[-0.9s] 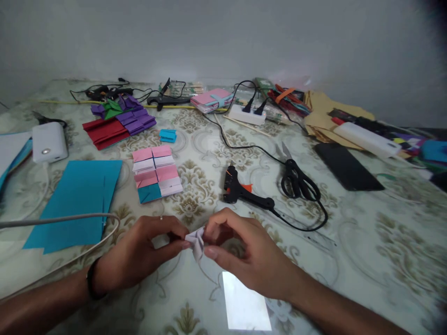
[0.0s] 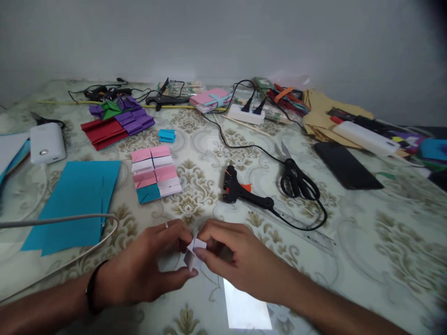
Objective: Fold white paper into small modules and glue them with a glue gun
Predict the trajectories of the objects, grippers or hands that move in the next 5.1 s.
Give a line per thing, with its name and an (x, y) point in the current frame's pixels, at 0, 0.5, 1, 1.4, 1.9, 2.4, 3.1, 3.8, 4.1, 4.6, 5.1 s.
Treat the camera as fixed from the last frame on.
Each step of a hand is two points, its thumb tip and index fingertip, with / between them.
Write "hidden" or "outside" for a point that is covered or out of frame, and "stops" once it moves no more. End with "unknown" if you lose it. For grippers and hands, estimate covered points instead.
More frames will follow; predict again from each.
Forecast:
folded white paper module: (195, 254) (194, 242) (192, 238) (192, 235) (192, 239) (195, 242) (193, 234) (191, 236) (191, 233) (192, 237) (188, 236)
left hand: (194, 268)/(193, 255) (185, 244)/(183, 252) (182, 241)/(173, 254) (174, 236)/(165, 249) (174, 241)/(191, 232) (184, 236)/(184, 239) (190, 239)/(184, 245) (189, 235)/(188, 235) (187, 233)/(184, 221) (192, 246)/(193, 233) (193, 244)/(192, 245)
right hand: (195, 252)/(199, 258) (200, 248)/(211, 260) (203, 250)/(213, 258) (208, 244)/(217, 254) (208, 252)/(220, 258) (210, 241)/(220, 251) (197, 242)/(203, 251) (197, 242)/(196, 243) (196, 245)/(193, 233) (197, 239)/(197, 241) (195, 245)/(205, 251)

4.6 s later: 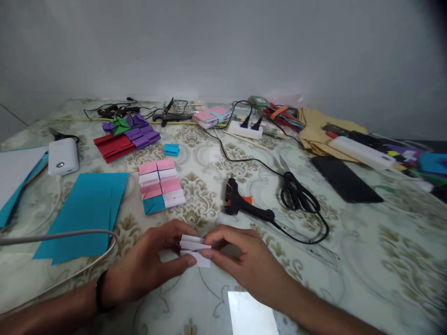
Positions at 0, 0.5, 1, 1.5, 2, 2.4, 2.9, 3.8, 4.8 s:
folded white paper module: (196, 249) (191, 248) (199, 248) (197, 246) (199, 254) (196, 253) (194, 250) (197, 266) (197, 266)
pink, white and blue paper module assembly: (161, 185) (161, 185) (161, 185) (161, 185) (161, 185) (161, 185) (161, 185) (161, 187) (183, 212)
black glue gun with orange trigger: (244, 204) (244, 204) (244, 204) (244, 204) (244, 204) (244, 204) (244, 204) (240, 203) (240, 220)
left hand: (196, 257)/(197, 244) (197, 254)/(196, 256) (194, 251)/(186, 258) (196, 257)/(190, 259) (200, 266)/(188, 283) (196, 255)/(186, 275) (193, 250)/(177, 268) (157, 195)/(156, 174) (178, 234)/(190, 206)
right hand: (201, 250)/(201, 252) (199, 256)/(209, 263) (201, 253)/(217, 262) (198, 253)/(210, 263) (198, 257)/(212, 270) (199, 257)/(219, 271) (201, 243)/(217, 268) (244, 207)/(243, 194) (224, 221)/(244, 232)

